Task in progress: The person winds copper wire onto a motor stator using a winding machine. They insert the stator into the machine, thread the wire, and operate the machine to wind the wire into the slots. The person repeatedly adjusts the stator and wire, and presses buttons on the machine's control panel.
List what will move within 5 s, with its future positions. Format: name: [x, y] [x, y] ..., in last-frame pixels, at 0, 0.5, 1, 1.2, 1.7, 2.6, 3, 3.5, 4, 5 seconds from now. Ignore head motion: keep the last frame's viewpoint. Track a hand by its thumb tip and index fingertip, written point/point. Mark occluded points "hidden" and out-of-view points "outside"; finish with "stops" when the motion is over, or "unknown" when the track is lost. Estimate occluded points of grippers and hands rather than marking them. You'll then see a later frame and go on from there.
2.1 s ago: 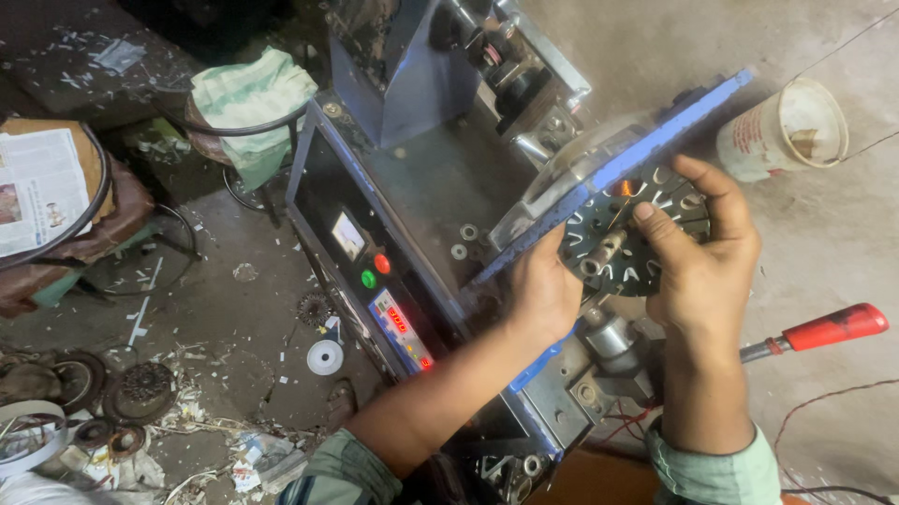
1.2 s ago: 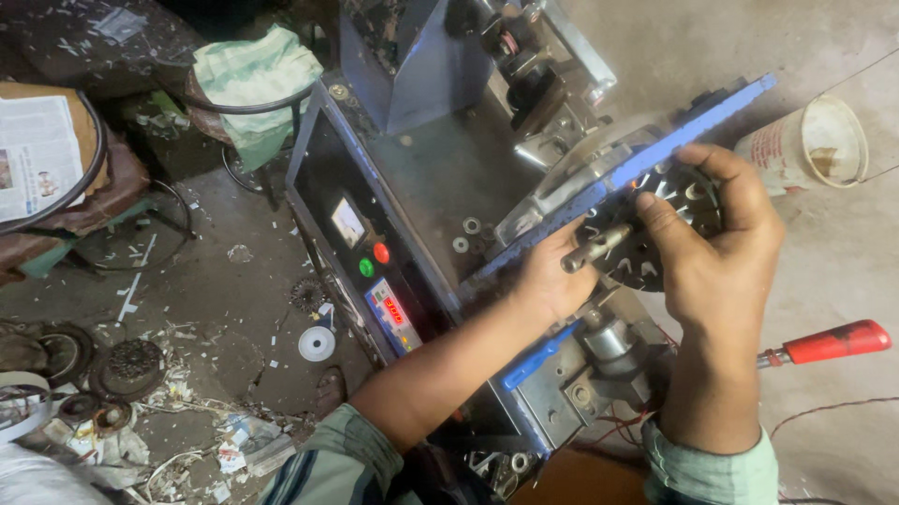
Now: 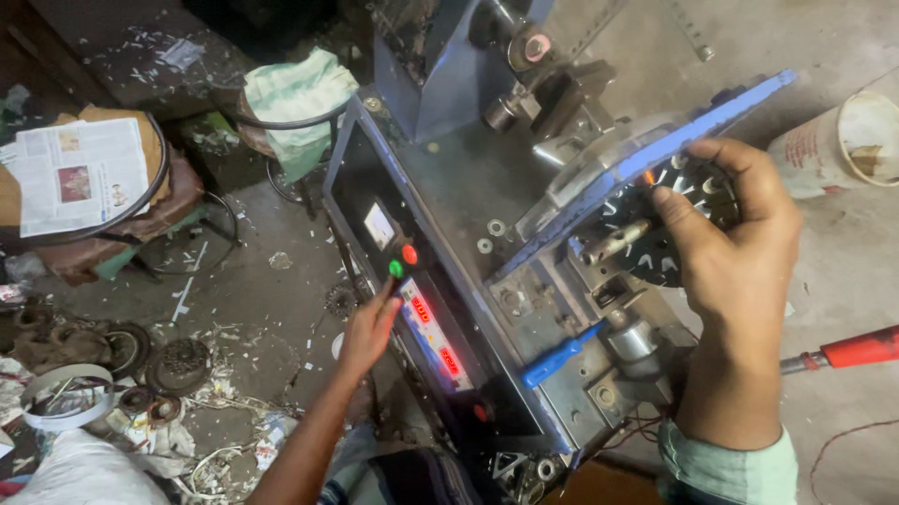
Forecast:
black slotted motor stator with shaft: [669, 220] [668, 226] [672, 219] [671, 228] [662, 235] [661, 231] [659, 244] [658, 235] [666, 233] [671, 235]
left hand: [384, 289]/[378, 272] [386, 286]/[371, 259] [387, 289]/[375, 265] [385, 284]/[376, 261] [389, 288]/[379, 266] [600, 222]/[627, 210] [605, 225]/[634, 209] [594, 225]/[634, 215] [592, 222]/[632, 211] [599, 218]/[629, 209]
right hand: [660, 193]/[692, 156] [658, 199]/[691, 161] [658, 199]/[689, 165] [662, 204]/[695, 165] [658, 204]/[691, 163] [657, 206]/[689, 171] [659, 212]/[691, 173] [652, 209]/[684, 174] [662, 210]/[692, 176] [664, 208]/[699, 175]

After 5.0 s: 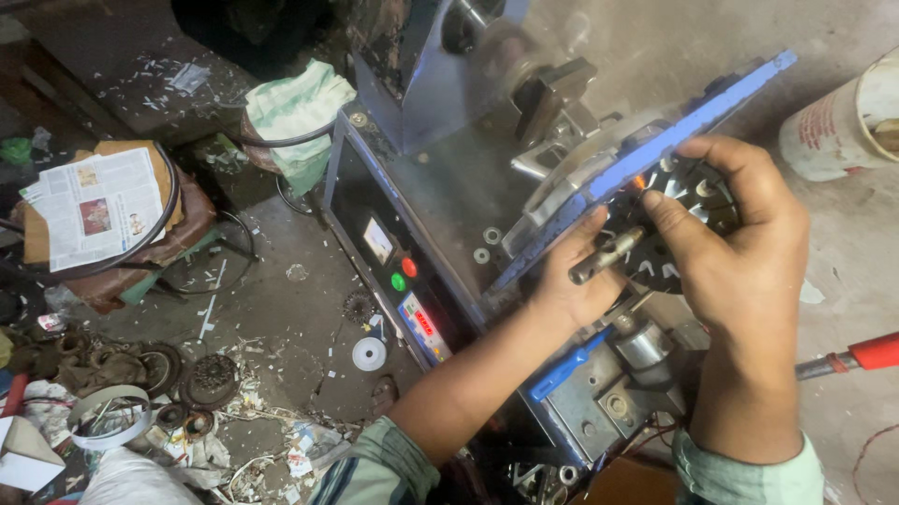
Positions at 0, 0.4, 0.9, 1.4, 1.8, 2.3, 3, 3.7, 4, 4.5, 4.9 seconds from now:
right hand: [653, 199]/[688, 161] [652, 202]/[686, 163] [647, 200]/[682, 160] [645, 201]/[680, 159] [647, 198]/[682, 158] [647, 199]/[680, 157] [647, 198]/[681, 155] [648, 198]/[681, 155] [640, 199]/[675, 157] [631, 199]/[664, 163] [630, 197]/[664, 164]

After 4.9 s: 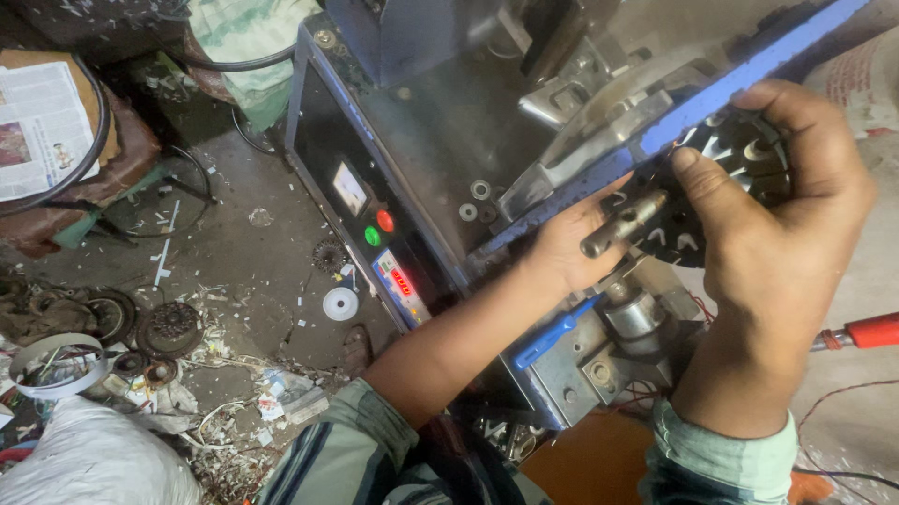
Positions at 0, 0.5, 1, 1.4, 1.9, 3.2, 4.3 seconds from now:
black slotted motor stator with shaft: [707, 188] [709, 192] [710, 192] [712, 193] [715, 191] [732, 196] [720, 201]
left hand: [613, 175]/[636, 164] [626, 183]/[648, 164] [601, 178]/[635, 172] [597, 177]/[634, 171] [629, 188]/[649, 179] [420, 399]/[469, 382] outside
right hand: [683, 154]/[736, 115] [689, 156]/[743, 115] [694, 157]/[746, 119] [695, 158]/[750, 115] [693, 162]/[749, 112] [705, 167]/[764, 110] [715, 168]/[763, 104]

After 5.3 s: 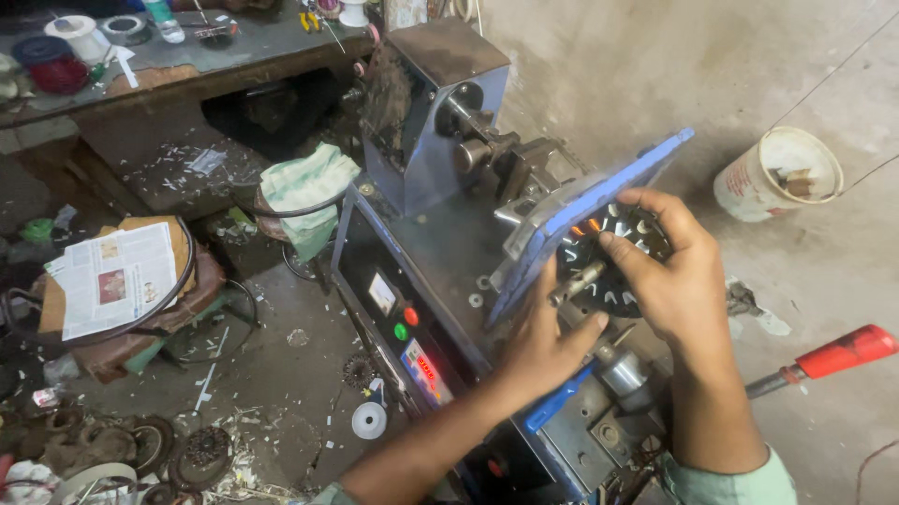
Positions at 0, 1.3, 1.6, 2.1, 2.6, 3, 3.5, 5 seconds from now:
black slotted motor stator with shaft: [615, 261] [618, 308] [618, 308] [629, 293] [619, 273] [622, 269] [620, 267] [608, 260]
left hand: [600, 325]/[551, 254] [605, 314]/[592, 264] [614, 307]/[611, 266] [607, 285]/[612, 254] [590, 263]/[600, 251] [588, 260]/[606, 251] [583, 259]/[605, 250] [545, 359]/[555, 337]
right hand: [608, 239]/[624, 199] [628, 320]/[649, 300] [621, 334]/[648, 300] [637, 290]/[664, 260] [620, 257]/[646, 220] [616, 253]/[641, 222] [612, 251]/[636, 221] [594, 239]/[613, 205]

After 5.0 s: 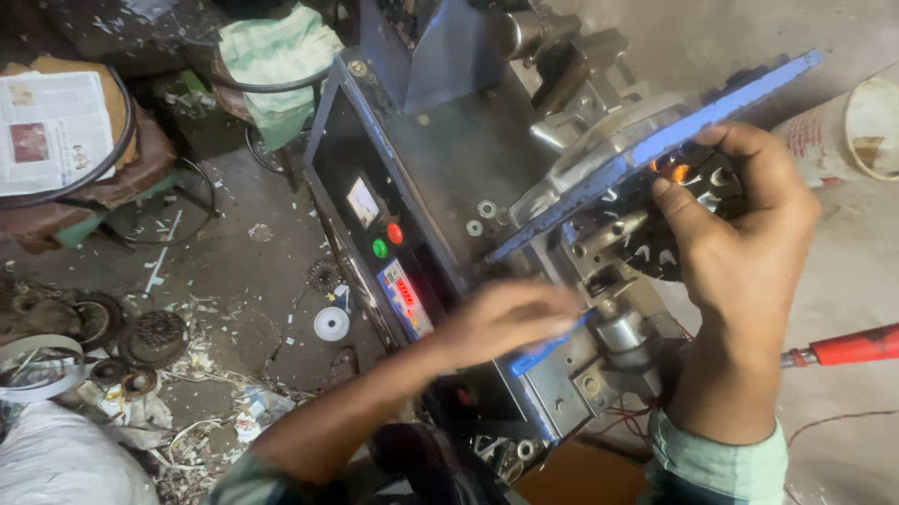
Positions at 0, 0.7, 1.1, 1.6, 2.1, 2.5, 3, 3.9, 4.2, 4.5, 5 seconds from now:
left hand: [555, 312]/[567, 288] [390, 239]/[371, 207] [390, 242]/[373, 212] [523, 293]/[529, 259] [594, 186]/[620, 173] [594, 183]/[625, 173] [603, 189]/[644, 177] [597, 192]/[637, 183] stops
right hand: [663, 181]/[703, 137] [674, 182]/[713, 128] [681, 173]/[716, 122] [673, 184]/[707, 138] [668, 184]/[703, 133] [670, 179]/[703, 135] [666, 174]/[701, 129] stops

